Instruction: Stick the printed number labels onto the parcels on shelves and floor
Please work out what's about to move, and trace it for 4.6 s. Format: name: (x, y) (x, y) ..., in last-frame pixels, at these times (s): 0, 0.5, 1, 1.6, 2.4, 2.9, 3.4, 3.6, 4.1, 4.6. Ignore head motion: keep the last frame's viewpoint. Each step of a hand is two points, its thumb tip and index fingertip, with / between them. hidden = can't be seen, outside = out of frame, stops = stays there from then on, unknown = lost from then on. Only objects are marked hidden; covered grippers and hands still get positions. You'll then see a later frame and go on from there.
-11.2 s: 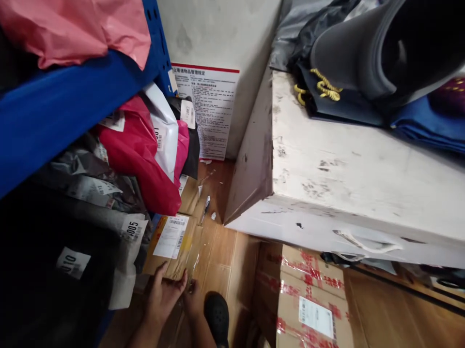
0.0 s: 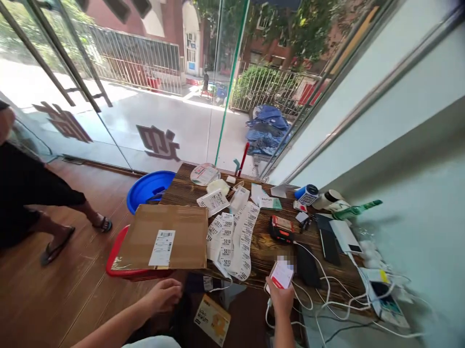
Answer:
smartphone with lit screen: (281, 275) (223, 308) (237, 301) (244, 304) (247, 309) (243, 311) (202, 288) (182, 275) (171, 267) (172, 268)
right hand: (266, 273)/(278, 279) (233, 303)/(237, 289) (263, 298)/(252, 282) (248, 293)/(246, 278) (248, 292)/(241, 280) (245, 270)/(239, 275) unknown

